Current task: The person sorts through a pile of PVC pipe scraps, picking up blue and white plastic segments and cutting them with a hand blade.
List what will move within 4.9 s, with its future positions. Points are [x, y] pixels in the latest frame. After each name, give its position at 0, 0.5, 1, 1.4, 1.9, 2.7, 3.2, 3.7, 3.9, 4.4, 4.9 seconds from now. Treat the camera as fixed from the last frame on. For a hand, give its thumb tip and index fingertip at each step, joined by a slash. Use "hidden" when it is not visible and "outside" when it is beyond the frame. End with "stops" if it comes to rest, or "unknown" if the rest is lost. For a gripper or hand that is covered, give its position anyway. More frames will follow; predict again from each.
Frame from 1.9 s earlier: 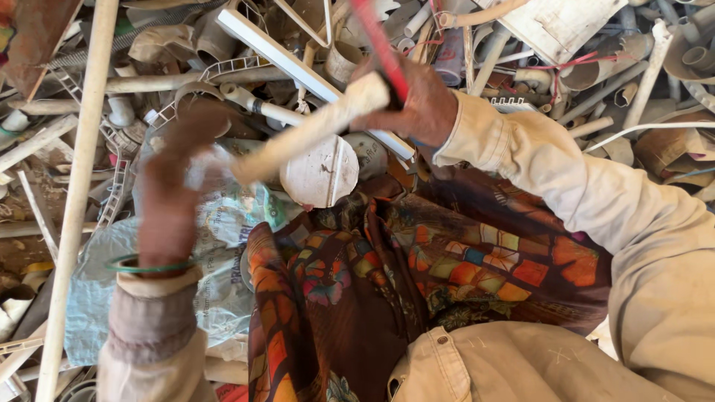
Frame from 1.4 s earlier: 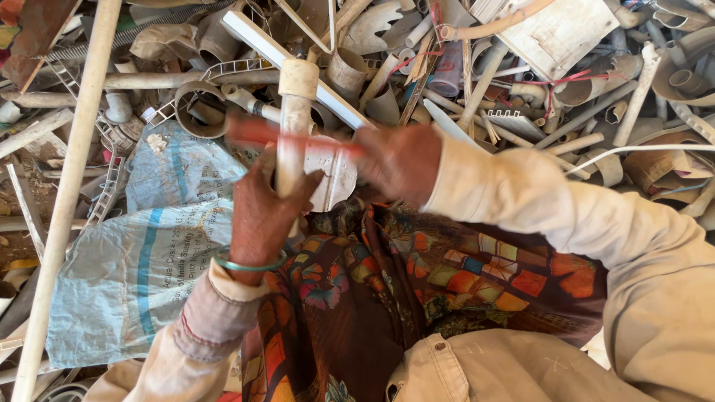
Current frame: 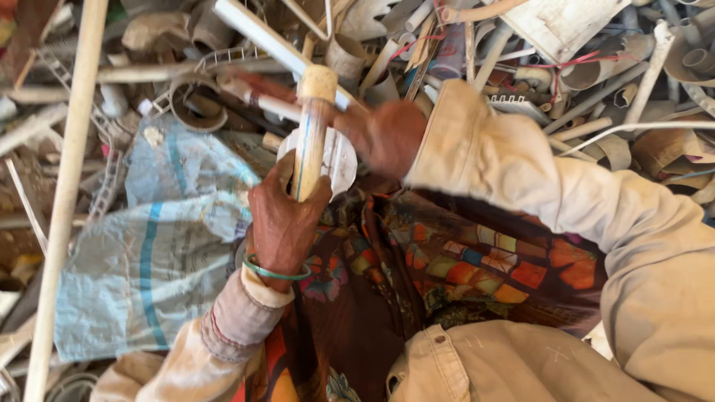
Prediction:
short white PVC pipe with end fitting: [309, 143] [306, 145] [300, 139] [302, 157] [298, 159] [297, 165] [295, 163] [297, 169] [292, 165] [293, 169] [308, 169]
red hacksaw blade: [279, 94] [295, 106] [279, 128] [280, 98] [275, 108] [275, 116] [271, 112] [275, 147] [266, 173] [265, 169] [286, 104]
left hand: [320, 179]/[303, 157] [314, 179]/[302, 161] [317, 176]/[306, 161] [318, 186]/[320, 183] [314, 189]/[316, 177] [315, 191]/[315, 188] [313, 189]/[314, 187] [297, 186]/[319, 200] [313, 193]/[319, 191] [316, 205]/[327, 197] [316, 216]/[352, 207]
right hand: [342, 144]/[341, 134] [346, 135]/[357, 133] [346, 151]/[336, 136] [340, 145]/[342, 140] [335, 147]/[338, 140] [328, 155]/[339, 146] [329, 150]/[320, 131] [329, 157]/[327, 140] [334, 170]/[325, 160] [321, 175]/[332, 158] [330, 148]/[330, 93]

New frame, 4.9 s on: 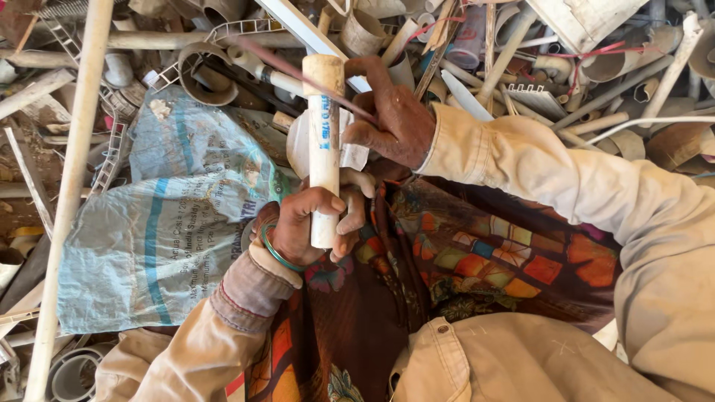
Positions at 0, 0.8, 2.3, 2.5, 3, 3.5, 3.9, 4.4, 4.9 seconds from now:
short white PVC pipe with end fitting: [324, 151] [302, 136] [313, 150] [307, 142] [313, 153] [314, 153] [314, 148] [315, 156] [350, 162]
red hacksaw blade: [304, 80] [278, 135] [287, 109] [276, 177] [277, 154] [281, 93] [277, 173] [278, 164] [360, 39]
left hand: [332, 200]/[367, 193] [317, 165]/[332, 165] [340, 180]/[334, 177] [336, 175]/[329, 169] [338, 182]/[339, 183] [334, 187]/[339, 183] [338, 181]/[342, 179] [342, 186]/[345, 188] [367, 199]/[386, 190]
right hand: [349, 130]/[350, 71] [357, 142]/[362, 133] [337, 136]/[363, 124] [343, 163]/[325, 149] [332, 153]/[351, 144] [351, 140]/[330, 117] [350, 154]/[357, 142] [342, 172]/[355, 157] [360, 94]/[346, 72]

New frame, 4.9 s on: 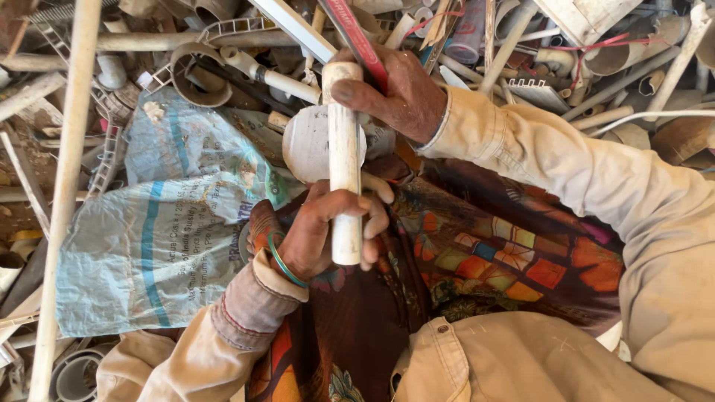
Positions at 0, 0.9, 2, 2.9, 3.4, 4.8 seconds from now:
short white PVC pipe with end fitting: [345, 163] [300, 136] [317, 151] [326, 156] [324, 164] [292, 139]
red hacksaw blade: [355, 36] [271, 107] [280, 78] [278, 28] [272, 97] [298, 35]
left hand: [363, 201]/[383, 192] [332, 163]/[324, 166] [341, 178]/[310, 156] [352, 181]/[336, 150] [348, 187]/[328, 160] [315, 175]/[284, 139]
right hand: [354, 94]/[341, 70] [350, 129]/[327, 121] [337, 142]/[335, 51] [329, 108]/[348, 46] [334, 120]/[326, 63] [350, 86]/[354, 69]

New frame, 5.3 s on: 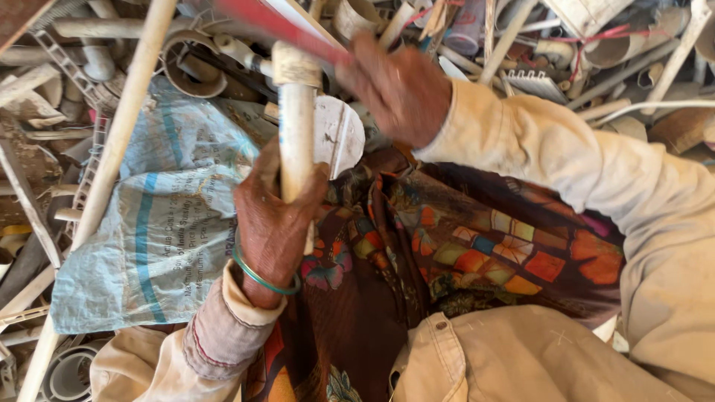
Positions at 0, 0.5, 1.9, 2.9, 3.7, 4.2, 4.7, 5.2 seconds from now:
short white PVC pipe with end fitting: [297, 136] [306, 140] [297, 123] [303, 135] [294, 125] [301, 126] [293, 138] [289, 124]
red hacksaw blade: [281, 27] [260, 60] [259, 64] [270, 124] [269, 96] [268, 77] [258, 94] [245, 156]
left hand: [326, 172]/[309, 151] [330, 161]/[328, 151] [323, 157]/[302, 142] [324, 170]/[301, 144] [310, 167]/[286, 126] [317, 171]/[289, 136] [308, 177]/[291, 152] [302, 166]/[283, 144]
right hand: [347, 76]/[356, 72] [338, 93]/[345, 79] [332, 108]/[353, 95] [342, 130]/[349, 126] [328, 137]/[343, 123] [354, 115]/[345, 96] [339, 118]/[338, 109] [323, 148]/[326, 135]

